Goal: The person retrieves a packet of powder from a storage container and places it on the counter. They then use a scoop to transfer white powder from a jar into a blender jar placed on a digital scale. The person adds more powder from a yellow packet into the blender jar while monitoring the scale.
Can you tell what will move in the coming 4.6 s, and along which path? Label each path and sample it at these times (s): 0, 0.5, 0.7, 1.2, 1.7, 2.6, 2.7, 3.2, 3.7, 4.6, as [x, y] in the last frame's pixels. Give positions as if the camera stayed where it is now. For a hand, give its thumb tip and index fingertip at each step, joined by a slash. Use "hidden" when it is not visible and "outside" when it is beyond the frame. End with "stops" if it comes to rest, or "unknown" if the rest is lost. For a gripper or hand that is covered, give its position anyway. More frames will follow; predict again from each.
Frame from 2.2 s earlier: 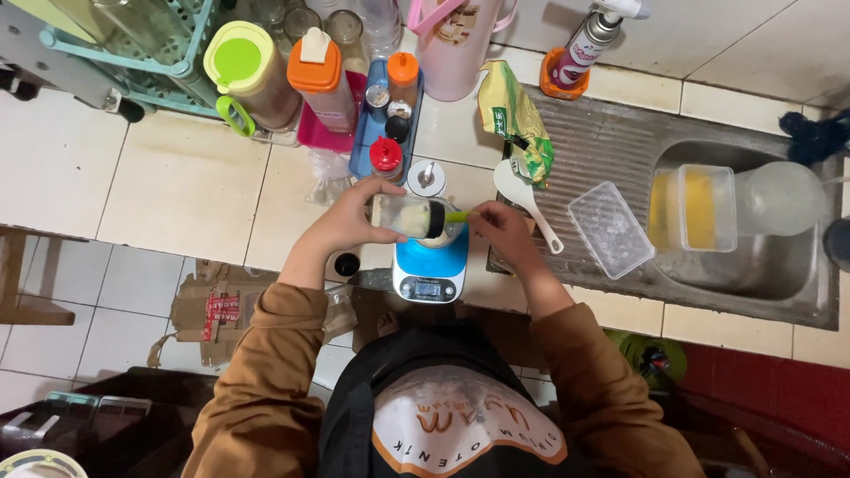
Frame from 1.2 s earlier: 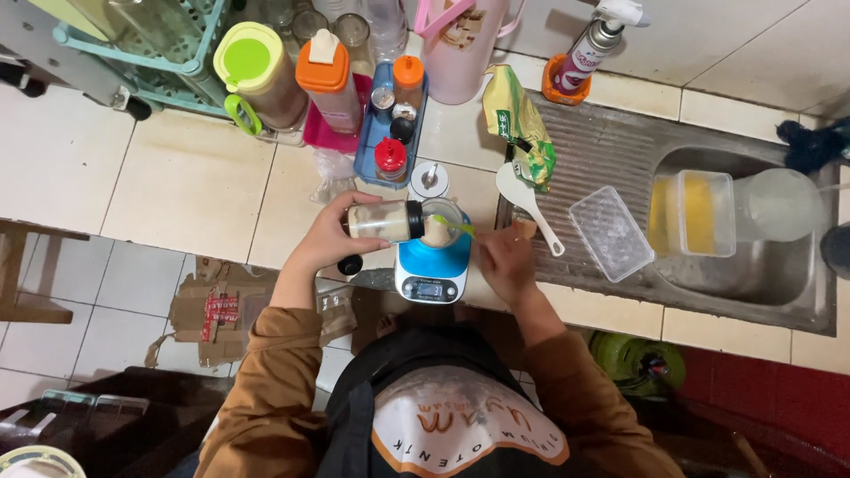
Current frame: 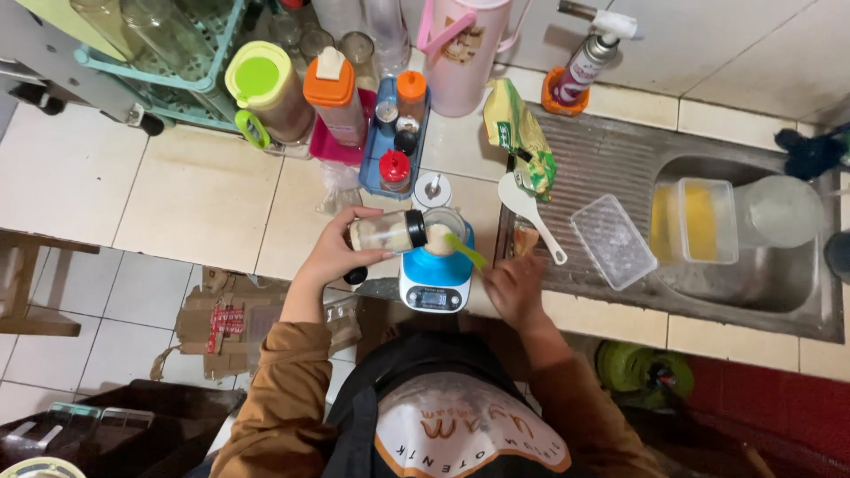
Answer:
small glass powder jar with black rim: [386, 232] [388, 236] [395, 233] [411, 237] [394, 264] [307, 262] [310, 262] [312, 259] [318, 246] [318, 246]
green plastic scoop: [466, 250] [467, 245] [469, 232] [437, 232] [395, 243] [305, 257] hidden hidden hidden hidden
black jar lid: [356, 275] [356, 275] [356, 275] [356, 275] [356, 275] [321, 233] [304, 249] [306, 250] [309, 243] [309, 243]
left hand: [388, 254]/[378, 209] [389, 256]/[380, 210] [396, 257]/[389, 212] [408, 260]/[407, 215] [399, 300]/[403, 244] [330, 270]/[299, 247] [332, 266]/[304, 243] [332, 264]/[305, 238] [314, 277]/[267, 231] outside
right hand: [483, 267]/[490, 275] [486, 257]/[492, 261] [487, 242]/[497, 244] [459, 241]/[463, 239] [408, 236]/[408, 231] [315, 248]/[313, 228] [303, 255]/[296, 233] [305, 259]/[299, 239] [392, 208]/[378, 199] outside

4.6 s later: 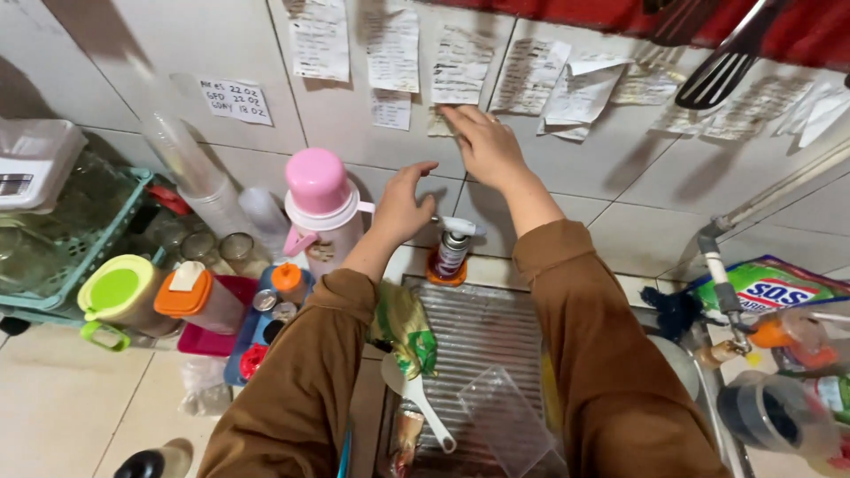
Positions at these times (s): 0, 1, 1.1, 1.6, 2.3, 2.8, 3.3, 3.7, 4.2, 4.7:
yellow seasoning packet: [405, 438] [405, 438] [405, 438] [408, 428] [408, 439] [409, 435] [394, 412] [408, 243] [412, 225] [418, 216]
left hand: [430, 202]/[436, 166] [434, 317]/[436, 289] [428, 368]/[429, 342] [417, 465]/[393, 428] [418, 432]/[416, 421] [406, 414]/[402, 411] [391, 391]/[385, 385] [400, 224]/[411, 225] [403, 203]/[416, 209] [410, 195]/[423, 199]
right hand: [464, 140]/[442, 111] [460, 252]/[451, 230] [459, 319]/[455, 306] [416, 450]/[417, 440] [408, 445]/[410, 436] [409, 445]/[412, 434] [416, 414]/[410, 395] [461, 179]/[443, 150] [479, 127]/[454, 119] [482, 117]/[450, 101]

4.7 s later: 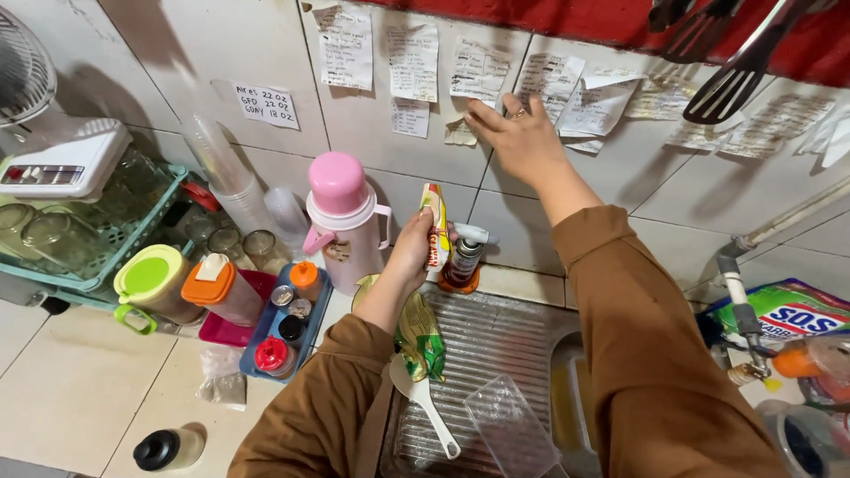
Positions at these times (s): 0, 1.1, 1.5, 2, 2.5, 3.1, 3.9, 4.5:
yellow seasoning packet: [434, 228] [374, 421] outside outside outside outside outside outside
left hand: [427, 207]/[440, 212] [365, 378]/[379, 364] [290, 455]/[297, 423] outside outside outside/[295, 460] outside outside
right hand: [501, 134]/[470, 118] [395, 414]/[395, 409] outside outside outside outside outside outside

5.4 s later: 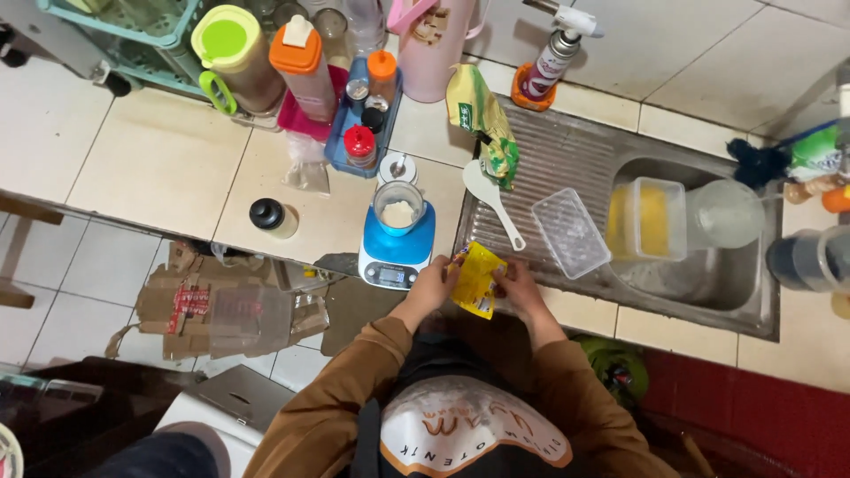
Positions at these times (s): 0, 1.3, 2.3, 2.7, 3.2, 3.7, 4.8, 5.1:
small glass powder jar with black rim: [278, 220] [252, 233] [290, 249] [314, 247] [335, 216] [321, 221] [344, 227] [332, 217]
green plastic scoop: hidden hidden hidden [328, 250] [422, 204] [397, 220] [359, 228] [406, 201]
black jar lid: [266, 214] [323, 213] [320, 204] stops
yellow seasoning packet: [477, 279] [460, 260] stops
left hand: [461, 276]/[455, 268] [272, 247]/[245, 212] [294, 270]/[299, 226] [322, 265]/[323, 224] [357, 236]/[338, 195] [344, 241]/[326, 199] [347, 246]/[355, 205] [350, 239]/[342, 196]
right hand: [488, 269]/[498, 264] [316, 221]/[320, 200] [312, 262]/[318, 260] [360, 258]/[367, 262] [443, 230]/[446, 228] [426, 241]/[422, 242] [386, 236]/[393, 242] [433, 225]/[441, 230]

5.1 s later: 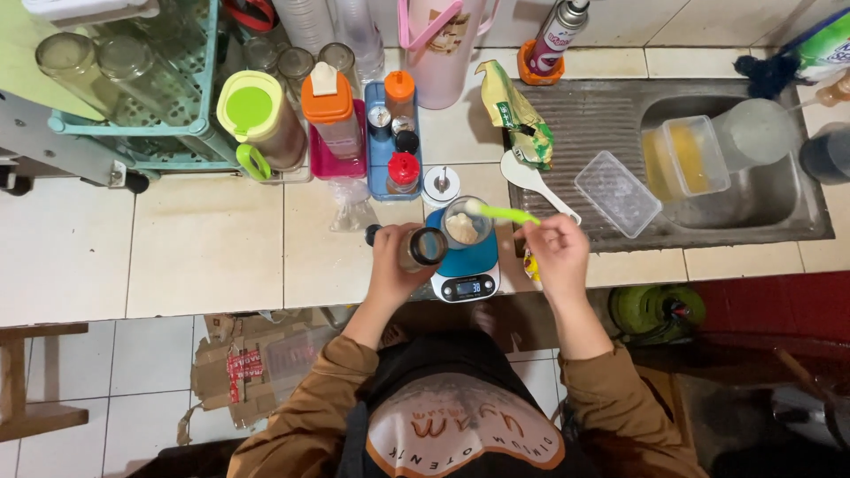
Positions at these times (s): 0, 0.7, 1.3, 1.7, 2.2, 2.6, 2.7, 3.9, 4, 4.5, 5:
small glass powder jar with black rim: [421, 248] [406, 252] [406, 256] [407, 260] [412, 264] [410, 271] [377, 268] [337, 256] stops
green plastic scoop: [502, 212] [494, 220] [487, 221] [489, 234] [493, 235] [415, 267] [379, 263] [334, 251] stops
left hand: [439, 263]/[420, 224] [429, 269]/[405, 228] [427, 275]/[404, 232] [427, 279]/[407, 237] [428, 284]/[411, 241] [434, 292]/[412, 247] [406, 278]/[371, 247] [424, 282]/[388, 270] [459, 282]/[442, 270] [547, 270]/[533, 238] [527, 256]/[526, 243]
right hand: [524, 226]/[533, 229] [513, 228]/[517, 228] [509, 225]/[513, 227] [509, 242]/[514, 243] [508, 245]/[515, 246] [433, 271]/[420, 255] [441, 264]/[429, 250] [502, 296]/[480, 282] [504, 299]/[482, 282] [535, 239]/[537, 238] [551, 242]/[540, 233]

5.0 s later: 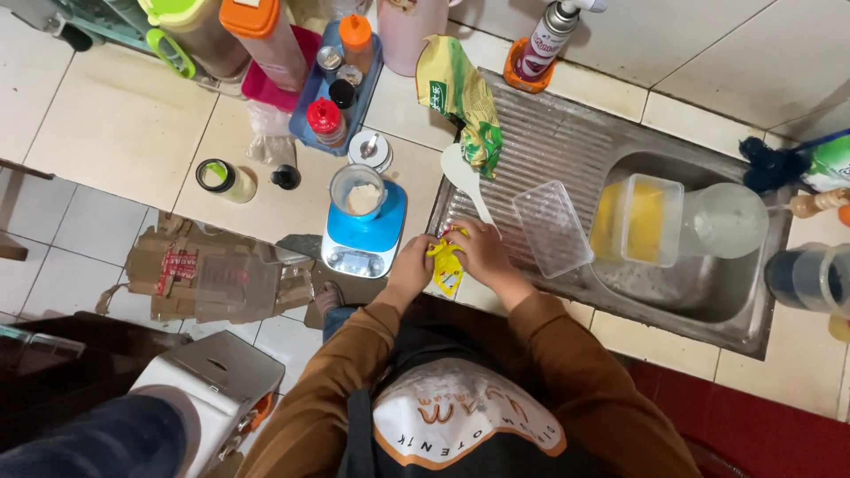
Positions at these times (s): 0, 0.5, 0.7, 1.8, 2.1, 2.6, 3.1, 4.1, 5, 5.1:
yellow seasoning packet: [446, 263] [448, 267] [444, 260] [435, 261] [438, 274] [426, 283] [426, 231] [359, 181] stops
left hand: [430, 255]/[435, 243] [457, 264]/[444, 232] [452, 263]/[444, 246] [429, 244]/[423, 238] [441, 267]/[422, 265] [446, 273]/[434, 257] [425, 211]/[411, 208] [335, 182]/[342, 181] stops
right hand: [457, 251]/[448, 236] [447, 223]/[448, 219] [455, 206]/[450, 208] [456, 248]/[460, 228] [440, 257]/[436, 252] [429, 264]/[428, 251] [477, 240]/[456, 256] [379, 170]/[381, 170] [385, 167]/[373, 169] [384, 166]/[372, 169]

